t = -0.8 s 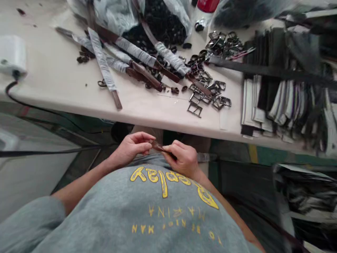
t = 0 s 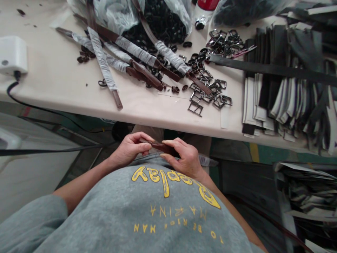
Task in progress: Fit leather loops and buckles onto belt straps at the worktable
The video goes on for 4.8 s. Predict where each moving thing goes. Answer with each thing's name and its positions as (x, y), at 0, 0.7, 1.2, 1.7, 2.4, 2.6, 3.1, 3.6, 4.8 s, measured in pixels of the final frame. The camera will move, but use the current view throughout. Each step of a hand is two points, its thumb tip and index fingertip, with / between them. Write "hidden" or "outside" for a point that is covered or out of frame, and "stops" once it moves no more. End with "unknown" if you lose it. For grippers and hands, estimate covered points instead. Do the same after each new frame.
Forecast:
brown leather strap with white wrapping: (166, 148) (166, 148) (163, 151) (163, 147) (162, 148) (160, 148) (159, 148) (155, 158) (172, 154)
small brown leather loop: (153, 144) (152, 142) (148, 140) (149, 140) (147, 137) (146, 138) (149, 139) (145, 153) hidden
left hand: (153, 147)/(152, 143) (153, 145)/(151, 140) (149, 144)/(147, 140) (152, 138)/(152, 137) (157, 143)/(154, 142) (156, 142)/(155, 141) (157, 146)/(156, 141) (144, 154)/(153, 148) (160, 147)/(162, 142)
right hand: (160, 154)/(161, 143) (160, 155)/(160, 144) (160, 157)/(160, 152) (161, 153)/(162, 150) (157, 152)/(159, 147) (155, 152)/(161, 148) (156, 154)/(161, 154) (153, 166)/(165, 171) (174, 164)/(169, 157)

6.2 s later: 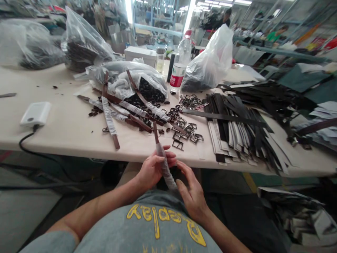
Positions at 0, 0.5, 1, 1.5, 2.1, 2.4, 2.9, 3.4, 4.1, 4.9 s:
brown leather strap with white wrapping: (165, 169) (173, 171) (178, 181) (164, 177) (165, 181) (167, 184) (169, 185) (169, 186) (169, 189) (167, 184)
left hand: (164, 159)/(167, 148) (153, 158)/(157, 155) (152, 169)/(150, 168) (155, 175)/(155, 174) (153, 174)/(153, 174) (151, 175)/(153, 174) (153, 175)/(155, 174) (154, 173)/(154, 173) (152, 196)/(156, 188) (170, 188)/(171, 186)
right hand: (178, 179)/(175, 166) (186, 181)/(190, 185) (195, 185)/(195, 192) (161, 185)/(161, 172) (169, 183)/(166, 185) (170, 186)/(169, 189) (173, 188)/(173, 192) (174, 190)/(175, 195) (176, 186)/(173, 185) (170, 188)/(170, 185)

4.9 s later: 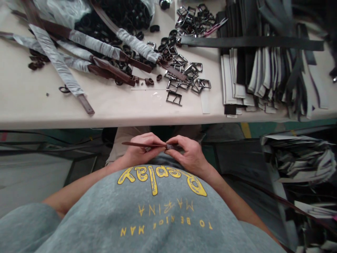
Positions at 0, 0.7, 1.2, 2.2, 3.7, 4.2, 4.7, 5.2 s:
brown leather strap with white wrapping: (162, 146) (167, 145) (166, 147) hidden (163, 148) (169, 157) (154, 149) (166, 151)
left hand: (166, 151)/(166, 149) (164, 144)/(161, 148) (157, 144)/(156, 143) (217, 145)/(226, 131) (153, 140)/(154, 139) (140, 140)/(136, 141) (150, 143)/(146, 144) (146, 160)/(152, 163)
right hand: (167, 150)/(166, 146) (172, 143)/(169, 141) (172, 155)/(171, 144) unknown

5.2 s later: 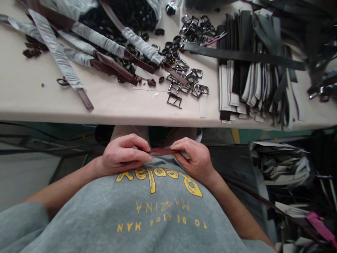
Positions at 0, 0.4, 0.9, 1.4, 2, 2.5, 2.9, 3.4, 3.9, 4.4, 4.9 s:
brown leather strap with white wrapping: (166, 151) (172, 149) (166, 154) (148, 154) (149, 149) (147, 151) (147, 152) (149, 150) stops
small brown leather loop: hidden hidden hidden hidden (134, 148) (135, 150) (138, 150) (143, 149) (143, 150) (145, 149) (139, 149)
left hand: (146, 159)/(152, 161) (126, 134)/(124, 133) (145, 151)/(140, 157) (145, 151)/(141, 156) (130, 130)/(141, 136) (129, 131)/(146, 135) (140, 139)/(148, 130) (141, 140)/(147, 131) (143, 145)/(144, 140) (145, 147)/(147, 138) (137, 134)/(143, 136)
right hand: (174, 151)/(172, 154) (185, 151)/(182, 154) (178, 155)/(172, 157) (146, 159)/(145, 153) (152, 151)/(153, 155) (150, 154)/(150, 157) (148, 156)/(150, 159) (148, 152)/(148, 152) (152, 151)/(148, 153) (146, 153)/(147, 150) (148, 151)/(152, 153)

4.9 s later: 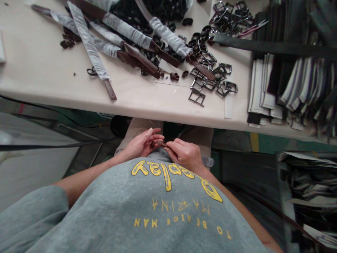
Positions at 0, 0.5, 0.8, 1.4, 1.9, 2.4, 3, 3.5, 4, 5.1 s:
small brown leather loop: (154, 143) (156, 142) (155, 143) (156, 142) (160, 142) (163, 145) (160, 147) (162, 149) (161, 150) (159, 140)
left hand: (153, 129)/(159, 131) (155, 134)/(160, 129) (156, 142)/(159, 127) (156, 142)/(159, 126) (161, 140)/(160, 137) (163, 148)/(162, 140) (161, 150)/(157, 144) (164, 152)/(160, 146) (164, 154)/(160, 148) (160, 137)/(160, 137)
right hand: (164, 147)/(166, 149) (162, 148)/(166, 151) (164, 147)/(167, 150) (164, 147)/(167, 150) (166, 147)/(168, 150) (167, 148)/(166, 151) (165, 152)/(168, 151) (161, 156)/(163, 156) (162, 155)/(167, 157) (168, 151)/(170, 159)

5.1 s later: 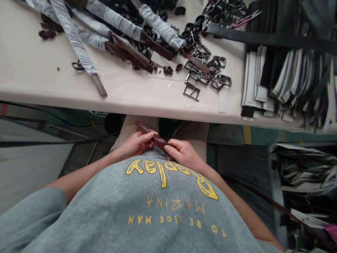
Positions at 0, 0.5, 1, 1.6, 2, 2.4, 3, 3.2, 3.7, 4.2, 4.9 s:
brown leather strap with white wrapping: (162, 145) (166, 145) (162, 147) (161, 146) (159, 146) (160, 147) (193, 153) (225, 159) (196, 127) (179, 149) (171, 144)
left hand: (156, 134)/(155, 135) (153, 132)/(153, 132) (152, 140)/(152, 135) (155, 138)/(152, 137) (160, 151)/(156, 145) (161, 152)/(156, 145) (177, 155)/(174, 147) (171, 150)/(178, 146) (189, 116)/(199, 108) (155, 119)/(150, 124) (162, 132)/(157, 138)
right hand: (164, 148)/(167, 156) (172, 150)/(174, 152) (165, 151)/(164, 155) (158, 152)/(157, 144) (160, 150)/(159, 154) (161, 152)/(164, 155) (214, 144)/(197, 144) (264, 159)/(249, 154) (211, 157)/(216, 166) (198, 168)/(196, 176) (173, 149)/(178, 158)

